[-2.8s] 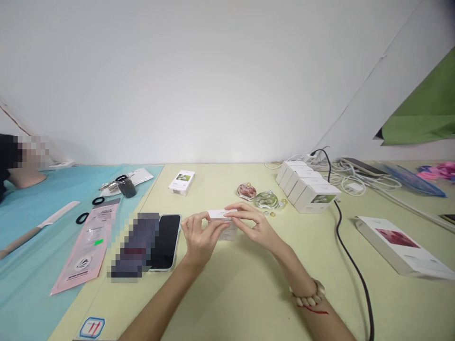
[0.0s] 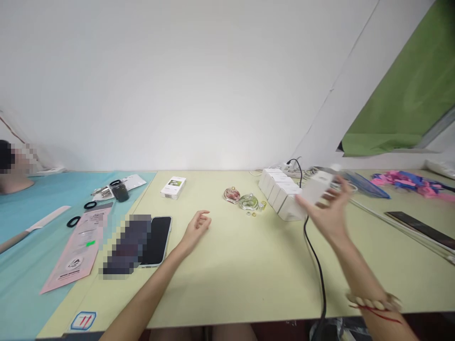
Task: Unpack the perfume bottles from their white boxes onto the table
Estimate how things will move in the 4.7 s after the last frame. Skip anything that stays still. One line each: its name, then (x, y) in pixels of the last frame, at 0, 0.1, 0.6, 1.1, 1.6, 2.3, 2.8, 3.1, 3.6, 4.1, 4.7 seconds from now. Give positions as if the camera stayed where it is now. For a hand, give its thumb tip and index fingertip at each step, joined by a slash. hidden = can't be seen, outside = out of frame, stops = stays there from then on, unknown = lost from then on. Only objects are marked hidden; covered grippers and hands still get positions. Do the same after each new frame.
white perfume box with red picture: (315, 189) (263, 197) (209, 216) (205, 217) (205, 215) (204, 214) (205, 214) (206, 213) (205, 214) (204, 222) (196, 215)
left hand: (210, 220)/(210, 214) (213, 227)/(209, 212) (216, 228)/(205, 209) (206, 222)/(200, 208) (202, 219)/(203, 213) (200, 217)/(201, 211) (201, 219)/(198, 210) (202, 220)/(195, 210) (202, 219)/(193, 210) (199, 214)/(191, 210) (197, 215)/(174, 201)
right hand: (297, 200)/(337, 181) (253, 207)/(277, 176) (211, 227)/(211, 204) (216, 217)/(214, 206) (216, 218)/(209, 212) (231, 206)/(233, 194) (247, 207)/(255, 192) (246, 206)/(254, 194) (253, 208)/(252, 194) (242, 205)/(248, 189) (229, 202)/(234, 188)

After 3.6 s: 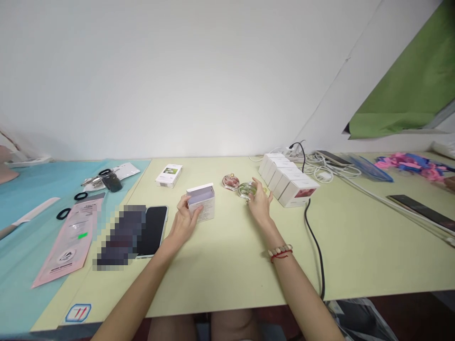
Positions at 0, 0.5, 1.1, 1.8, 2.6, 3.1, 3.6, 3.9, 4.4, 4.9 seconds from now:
white perfume box with red picture: (202, 203) (201, 212) (193, 204) (184, 195) stops
round pink perfume bottle: (230, 182) (230, 182) (230, 184) (214, 210) (212, 208) (215, 210) (216, 211) stops
left hand: (199, 209)/(190, 199) (196, 203)/(187, 200) (194, 204)/(170, 190) (197, 206)/(197, 195) (209, 217)/(209, 201) (209, 212)/(214, 204) stops
right hand: (253, 195)/(253, 180) (242, 192)/(248, 175) (228, 190)/(233, 175) (227, 213)/(213, 199) (248, 205)/(245, 199) (227, 194)/(224, 193) (229, 199)/(227, 196) (245, 202)/(245, 198) (240, 196)/(239, 195) (219, 203)/(216, 201)

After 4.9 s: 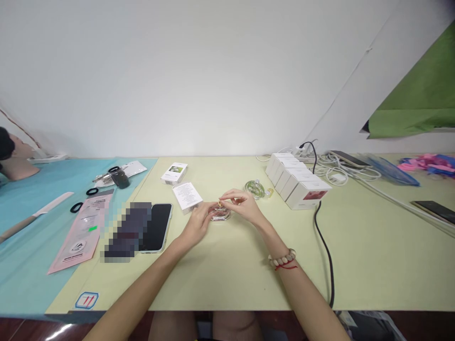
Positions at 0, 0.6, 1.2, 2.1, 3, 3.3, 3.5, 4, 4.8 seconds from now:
gold perfume cap: (270, 192) (270, 192) (270, 192) (270, 192) (270, 194) (272, 193) (268, 178) (225, 192) (220, 202)
left hand: (215, 213)/(221, 205) (214, 213)/(221, 205) (215, 213)/(222, 206) (213, 213)/(221, 205) (212, 214)/(219, 205) (213, 214)/(217, 204) (213, 215)/(217, 202) (215, 215)/(215, 197) (204, 207)/(206, 195)
right hand: (223, 203)/(220, 201) (220, 209)/(217, 193) (221, 204)/(220, 188) (223, 203)/(221, 189) (272, 197)/(268, 184) (273, 194)/(271, 187) (269, 181)/(272, 171) (229, 191)/(224, 184) (216, 210)/(215, 200)

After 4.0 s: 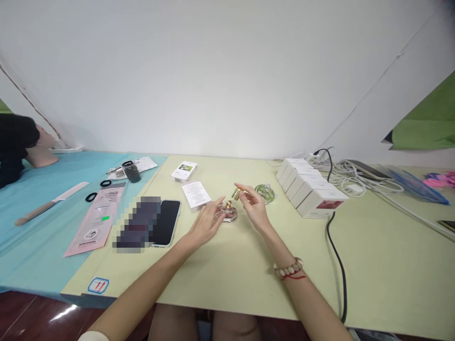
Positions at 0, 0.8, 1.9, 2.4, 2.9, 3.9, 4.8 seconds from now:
white perfume box with red picture: (196, 195) (195, 193) (223, 225) (216, 219) (225, 239) (221, 213) (216, 218)
round pink perfume bottle: (227, 213) (225, 213) (246, 196) (249, 194) (233, 199) (230, 211) (220, 207)
gold perfume cap: (237, 193) (230, 204) (259, 186) (264, 186) (248, 190) (234, 201) (221, 202)
left hand: (225, 216)/(226, 198) (214, 207)/(216, 196) (224, 220)/(217, 209) (210, 202)/(213, 203) (231, 222)/(227, 215) (222, 219)/(213, 206) (218, 215)/(219, 208)
right hand: (240, 193)/(235, 185) (226, 211)/(225, 201) (250, 192)/(259, 178) (253, 192)/(265, 179) (238, 197)/(248, 184) (226, 211)/(233, 197) (221, 209)/(218, 203)

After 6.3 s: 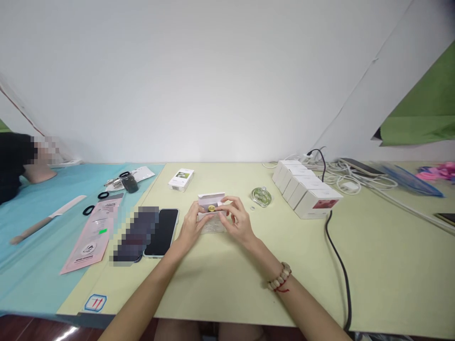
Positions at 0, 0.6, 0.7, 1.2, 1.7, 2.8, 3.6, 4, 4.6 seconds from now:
left hand: (210, 215)/(207, 215) (207, 213)/(211, 211) (206, 213)/(207, 209) (206, 213)/(204, 204) (206, 208)/(208, 214) (213, 215)/(206, 206) (211, 212)/(211, 209) (210, 212)/(211, 207) (215, 218)/(215, 211)
right hand: (221, 215)/(218, 212) (226, 209)/(222, 204) (229, 205)/(226, 203) (234, 207)/(221, 209) (227, 206)/(223, 205) (227, 205)/(234, 198) (229, 206)/(229, 200) (228, 208)/(225, 203) (229, 204)/(222, 198)

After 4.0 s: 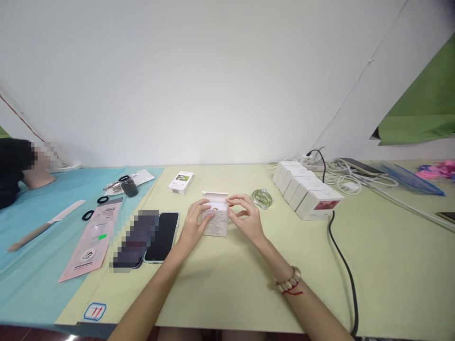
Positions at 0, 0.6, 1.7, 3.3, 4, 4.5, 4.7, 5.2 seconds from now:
white perfume box with red picture: (215, 216) (217, 216) (218, 216) (224, 227) (326, 221) (327, 216) (330, 216) (336, 215)
right hand: (229, 211)/(226, 206) (230, 207)/(222, 201) (224, 213)/(219, 208) (217, 237)/(221, 209) (307, 224)/(340, 208) (309, 220)/(344, 204) (304, 220)/(347, 204) (234, 209)/(239, 188)

